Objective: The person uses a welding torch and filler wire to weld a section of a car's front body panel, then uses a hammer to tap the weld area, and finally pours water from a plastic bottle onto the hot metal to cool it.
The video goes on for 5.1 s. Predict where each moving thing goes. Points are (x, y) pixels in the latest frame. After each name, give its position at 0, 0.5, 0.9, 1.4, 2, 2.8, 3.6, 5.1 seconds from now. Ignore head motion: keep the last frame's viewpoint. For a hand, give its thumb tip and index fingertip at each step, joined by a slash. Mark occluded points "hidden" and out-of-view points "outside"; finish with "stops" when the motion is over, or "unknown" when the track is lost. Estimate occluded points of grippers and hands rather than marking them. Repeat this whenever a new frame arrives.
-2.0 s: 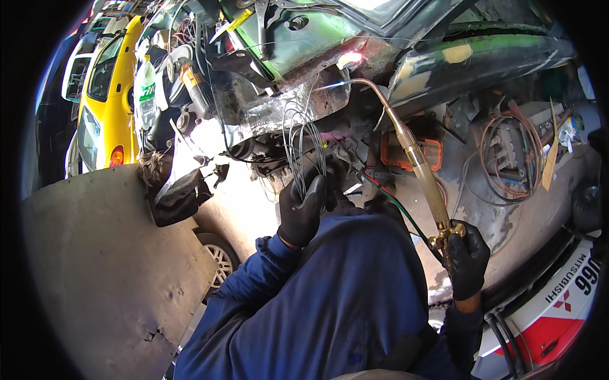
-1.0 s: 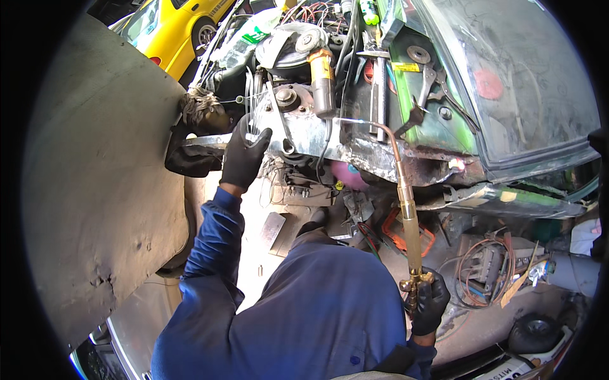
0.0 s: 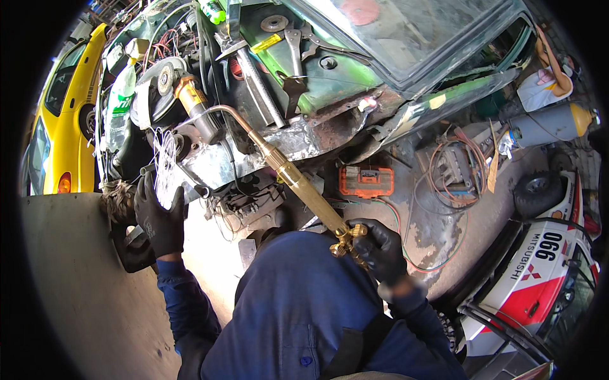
brass welding torch: (289, 175) (240, 197) (198, 196) (167, 219) (161, 229) (199, 248) (242, 278) (179, 236)
clear plastic Sprite bottle with yellow cap: (119, 107) (119, 107) (119, 107) (119, 112) (125, 114) hidden (507, 145) (435, 162)
left hand: (179, 190)/(149, 170) (283, 219)/(291, 206) (223, 206)/(237, 201) (187, 225)/(195, 220) (181, 231)/(189, 226) (228, 243)/(236, 235) (274, 270)/(284, 259) (209, 242)/(223, 238)
right hand: (354, 239)/(349, 222) (336, 244)/(324, 220) (250, 218)/(248, 177) (114, 116)/(102, 111) (118, 114)/(117, 110) unknown

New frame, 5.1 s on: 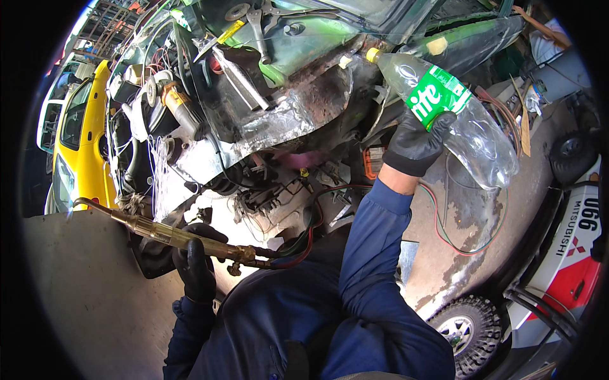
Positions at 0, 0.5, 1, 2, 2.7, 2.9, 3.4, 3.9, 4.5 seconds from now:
brass welding torch: (162, 233) (160, 227) (160, 225) (163, 227) (173, 220) (182, 221) (199, 234) (246, 270) (285, 292)
clear plastic Sprite bottle with yellow cap: (453, 116) (450, 113) (451, 113) (450, 120) (484, 125) (453, 113) (271, 13) (337, 196) (356, 212)
left hand: (191, 237)/(211, 233) (191, 233)/(211, 228) (189, 232)/(212, 228) (192, 234)/(214, 230) (208, 231)/(227, 222) (219, 235)/(233, 223) (228, 245)/(236, 233) (276, 272)/(280, 261) (308, 289)/(309, 280)
right hand: (452, 120)/(452, 97) (447, 119)/(450, 98) (447, 117)/(449, 98) (446, 120)/(445, 100) (448, 133)/(456, 119) (436, 107)/(445, 73) outside (355, 180)/(322, 183) (368, 201)/(348, 203)

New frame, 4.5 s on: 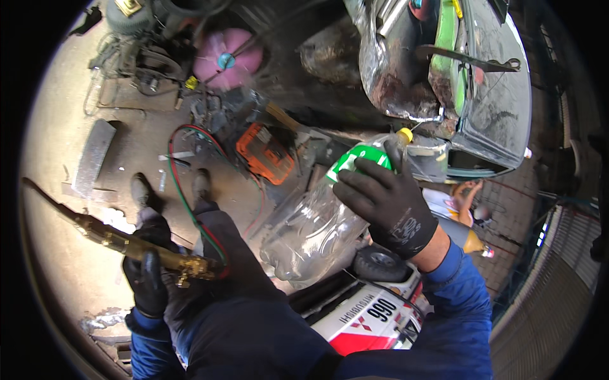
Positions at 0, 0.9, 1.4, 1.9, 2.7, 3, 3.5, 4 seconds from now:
brass welding torch: (109, 237) (130, 232) (131, 225) (134, 225) (135, 221) (135, 222) (131, 229) (125, 237)
clear plastic Sprite bottle with yellow cap: (333, 204) (342, 178) (350, 176) (354, 174) (354, 166) (352, 162) (350, 159) (354, 141)
left hand: (153, 254)/(152, 236) (155, 239)/(161, 229) (158, 232)/(166, 223) (164, 233)/(172, 228) (164, 228)/(175, 224) (166, 229)/(175, 224) (167, 237)/(175, 235) (159, 244)/(169, 231)
right hand: (361, 206)/(339, 189) (386, 181)/(355, 147) (390, 176)/(364, 145) (394, 178)/(367, 146) (388, 165)/(364, 137) (384, 162)/(362, 132) (387, 158)/(364, 126) (388, 147)/(369, 115)

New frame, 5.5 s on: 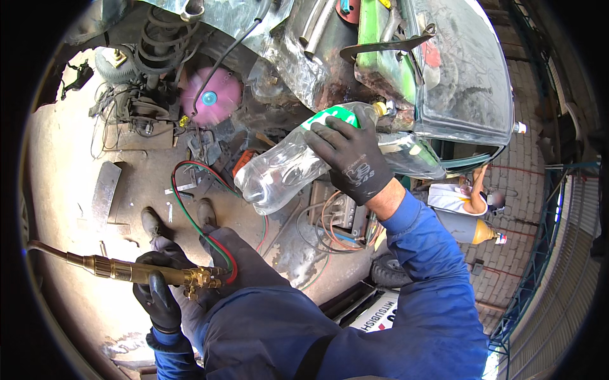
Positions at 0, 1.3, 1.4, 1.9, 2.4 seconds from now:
brass welding torch: (121, 271) (131, 282) stops
left hand: (152, 272)/(163, 261) (166, 280)/(174, 267) stops
right hand: (333, 159)/(308, 136) (314, 158)/(302, 149) (314, 160)/(303, 151) (315, 161)/(305, 153) (313, 157)/(304, 148)

